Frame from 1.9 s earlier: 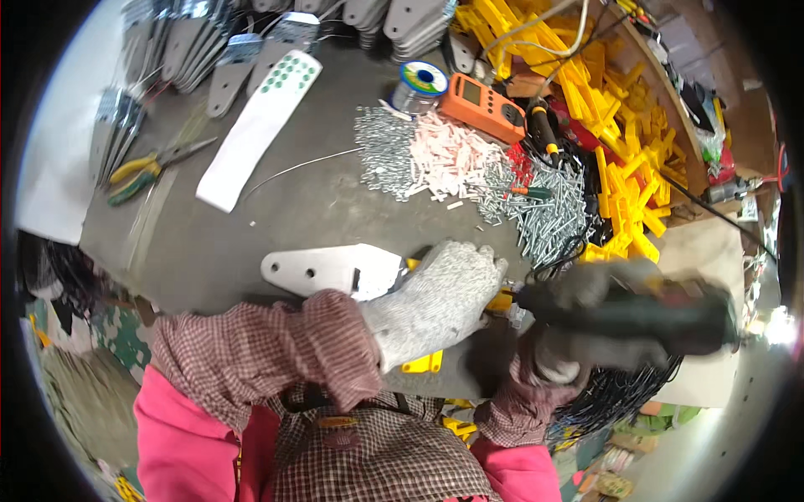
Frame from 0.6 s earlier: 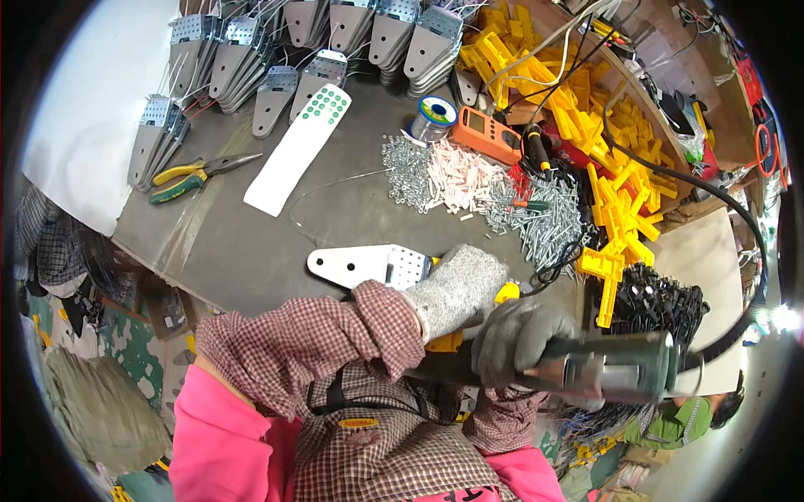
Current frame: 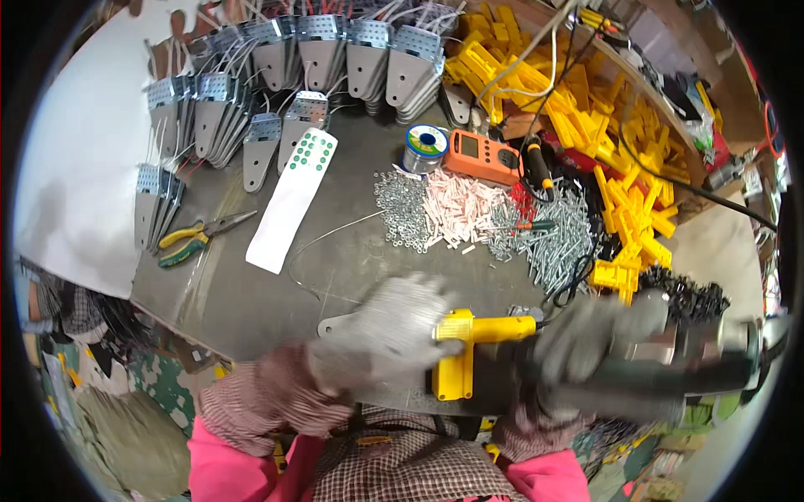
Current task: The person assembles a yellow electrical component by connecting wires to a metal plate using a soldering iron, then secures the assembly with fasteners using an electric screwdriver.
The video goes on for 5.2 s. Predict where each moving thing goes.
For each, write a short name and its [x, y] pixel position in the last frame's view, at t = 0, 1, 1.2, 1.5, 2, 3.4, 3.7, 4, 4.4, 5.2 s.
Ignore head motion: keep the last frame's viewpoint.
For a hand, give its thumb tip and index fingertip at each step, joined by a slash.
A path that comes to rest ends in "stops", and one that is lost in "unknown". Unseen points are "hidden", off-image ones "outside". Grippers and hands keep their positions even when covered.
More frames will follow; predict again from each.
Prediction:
dark green electric screwdriver: [647, 374] [549, 277] [633, 287] [594, 306] [578, 306] [571, 312] stops
left hand: [460, 349]/[459, 306] [438, 341]/[438, 302] [428, 275]/[435, 259] [436, 241]/[446, 231] [426, 256]/[431, 242] [430, 261]/[434, 246] [442, 274]/[440, 265] [408, 299]/[409, 285] [399, 349]/[395, 323] [402, 360]/[401, 324]
right hand: [636, 382]/[595, 365] [544, 320]/[492, 260] [686, 310]/[646, 226] [629, 315]/[628, 278] [611, 308]/[607, 276] [615, 302]/[604, 281] stops

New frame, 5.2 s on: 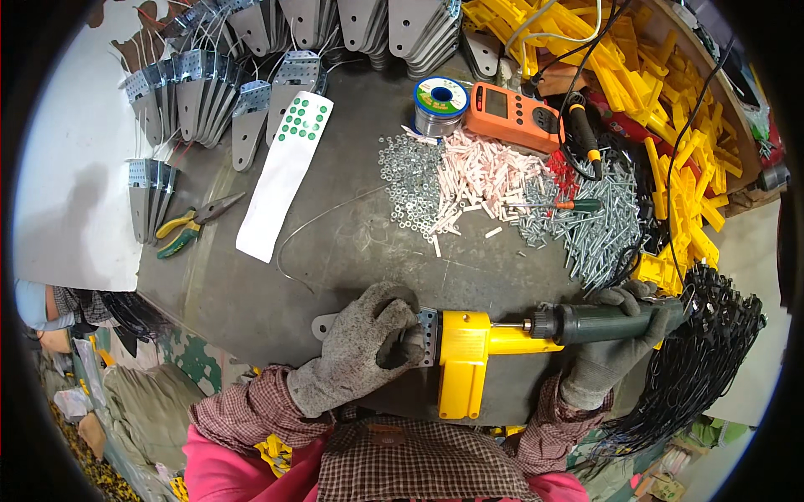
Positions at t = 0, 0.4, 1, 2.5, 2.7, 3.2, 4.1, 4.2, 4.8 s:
dark green electric screwdriver: [608, 323] [601, 321] [601, 325] [602, 322] [600, 323] [600, 323] [632, 363] [634, 367] [626, 378]
yellow heating tool with metal plate and cord: [464, 345] [464, 345] [464, 345] [465, 345] [465, 346] [465, 347] [447, 329] stops
left hand: [412, 357]/[411, 319] [419, 359]/[416, 317] [422, 347]/[421, 329] [408, 351]/[430, 319] [408, 352]/[431, 321] [407, 342]/[425, 326] [459, 231]/[451, 207] [448, 235]/[443, 214] [426, 272]/[421, 254]
right hand: [664, 312]/[654, 287] [661, 313]/[650, 296] [660, 321]/[649, 299] [656, 315]/[647, 290] [657, 318]/[645, 298] [658, 320]/[647, 294] [654, 339]/[651, 311] [651, 341]/[648, 314] [648, 351]/[643, 325]

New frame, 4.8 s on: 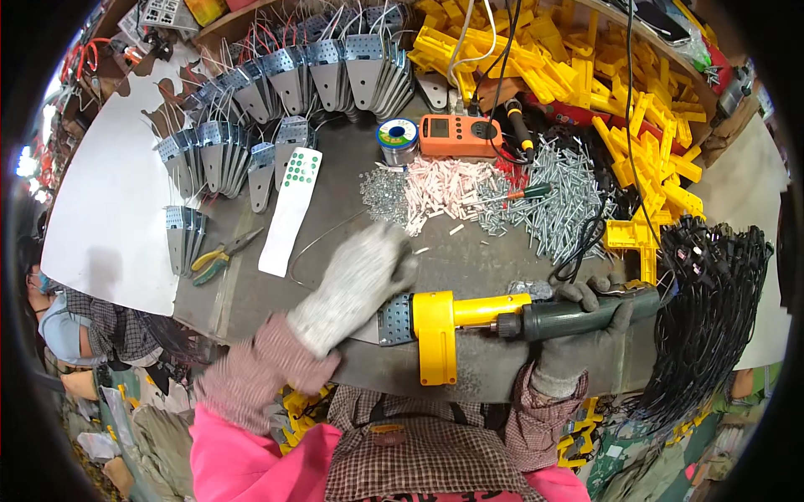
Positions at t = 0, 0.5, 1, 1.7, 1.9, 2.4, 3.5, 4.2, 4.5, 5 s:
dark green electric screwdriver: [580, 316] [543, 319] [562, 314] [631, 293] [621, 319] hidden [625, 360] stops
yellow heating tool with metal plate and cord: [435, 321] [440, 321] [430, 323] [430, 320] [430, 320] [461, 330] [361, 289] stops
white sheet of green stickers: [289, 211] [289, 211] [289, 211] [289, 211] [289, 211] [289, 211] [287, 204] [265, 179] [295, 202] [297, 215]
left hand: [400, 270]/[393, 255] [400, 345]/[390, 335] [395, 348]/[392, 334] [423, 277]/[417, 257] [427, 241]/[420, 229] [410, 349]/[402, 288] [293, 190]/[287, 171] [289, 204]/[275, 155] [289, 234]/[275, 195] [313, 333]/[288, 290]
right hand: [626, 302]/[614, 279] [624, 302]/[609, 290] [622, 311]/[596, 293] [654, 293]/[632, 261] [613, 333]/[634, 296] [605, 172]/[606, 165] [344, 186]/[318, 160] [307, 198]/[296, 177] [366, 206]/[369, 195] [457, 162]/[433, 153]

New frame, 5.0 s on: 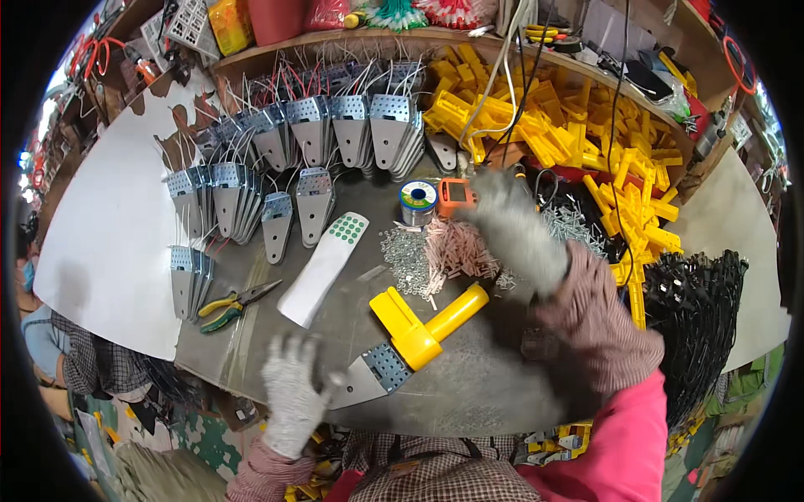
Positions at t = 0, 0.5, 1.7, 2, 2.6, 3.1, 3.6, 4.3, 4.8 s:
yellow heating tool with metal plate and cord: [412, 341] [396, 315] hidden hidden hidden hidden hidden hidden hidden
metal heating plate with wires: [226, 192] [226, 192] [226, 192] [227, 180] [446, 370] [451, 370] [446, 366] [416, 370] hidden
yellow T-shaped plastic housing: [632, 281] [632, 281] [632, 281] [632, 281] [632, 281] [632, 281] [632, 281] [685, 241] [524, 384]
left hand: [344, 379]/[321, 338] [459, 306]/[455, 287] [267, 293]/[268, 280] [246, 205]/[226, 189] [477, 388]/[492, 366] [507, 373]/[509, 358] [510, 375]/[506, 350] [469, 395]/[470, 354] [556, 332]/[550, 315]
right hand: [483, 224]/[462, 215] [492, 191]/[490, 178] [433, 410]/[422, 406] [421, 414]/[410, 406] [575, 201]/[583, 201] [600, 189]/[603, 172] [524, 381]/[529, 369] [679, 289]/[690, 269] [576, 309]/[584, 301]

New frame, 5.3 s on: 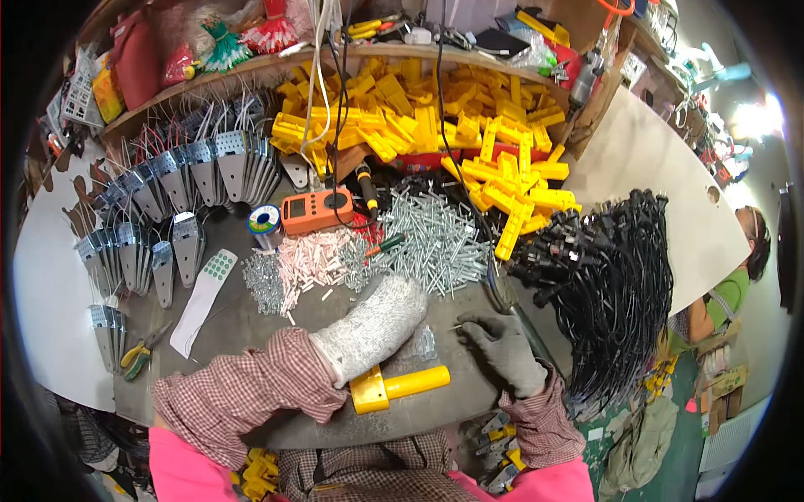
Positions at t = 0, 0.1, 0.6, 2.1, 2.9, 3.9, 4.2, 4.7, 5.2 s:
dark green electric screwdriver: [533, 339] [533, 339] [533, 339] [533, 339] [548, 322] [439, 318] [436, 319] stops
yellow T-shaped plastic housing: [381, 388] [381, 388] [372, 391] [346, 365] [351, 366] stops
long silver screw: [459, 326] [452, 328] [393, 402] hidden hidden hidden hidden hidden hidden
left hand: [405, 316]/[406, 307] [403, 331]/[402, 319] [402, 352]/[403, 340] [337, 405]/[320, 356] [344, 410]/[323, 362] [332, 407]/[314, 356] [254, 322]/[253, 308] [262, 328]/[257, 316] [313, 390]/[301, 378]
right hand: [464, 326]/[462, 313] [467, 334]/[464, 325] [416, 405]/[403, 399] [382, 383]/[369, 343] [559, 295]/[568, 277] [501, 292]/[488, 273] [500, 291]/[485, 265] [496, 289]/[480, 267] [497, 287]/[481, 275]

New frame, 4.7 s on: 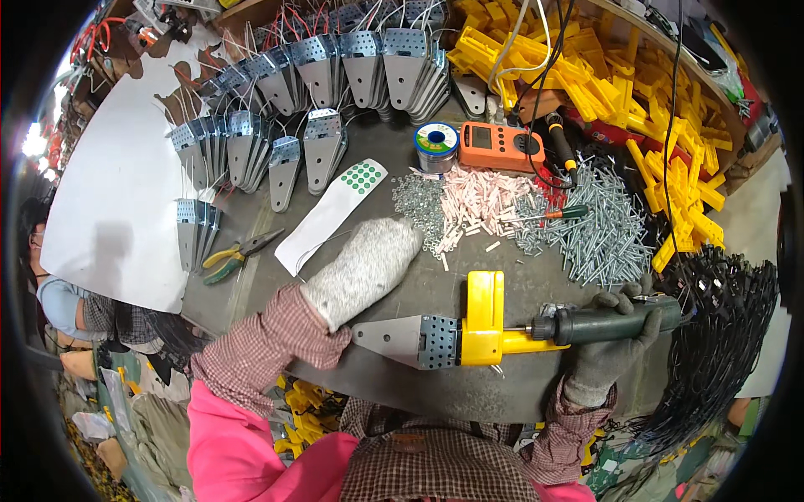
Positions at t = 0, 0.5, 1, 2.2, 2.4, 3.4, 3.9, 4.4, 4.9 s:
dark green electric screwdriver: [608, 321] [605, 321] [605, 320] [610, 352] [605, 354] [604, 366] [654, 325] [662, 355] [662, 355]
metal heating plate with wires: [407, 341] [404, 340] [407, 345] [405, 335] [404, 331] [399, 337] [407, 332] [421, 328] [420, 336]
yellow T-shaped plastic housing: [486, 331] [489, 336] [492, 340] [481, 329] [486, 331] [477, 340] [482, 327] [493, 350] [489, 344]
left hand: [402, 261]/[400, 245] [445, 348]/[439, 333] [443, 349]/[447, 332] [408, 265]/[402, 255] [438, 365]/[436, 358] [435, 377]/[439, 366] [432, 362]/[424, 318] [444, 272]/[456, 256] [440, 309]/[443, 294]
right hand: [659, 311]/[650, 281] [663, 311]/[651, 291] [665, 313]/[654, 291] [657, 347]/[652, 317] [662, 349]/[652, 321] [659, 364]/[643, 344] [645, 327]/[667, 301] [527, 367]/[512, 341] [750, 336]/[756, 329]

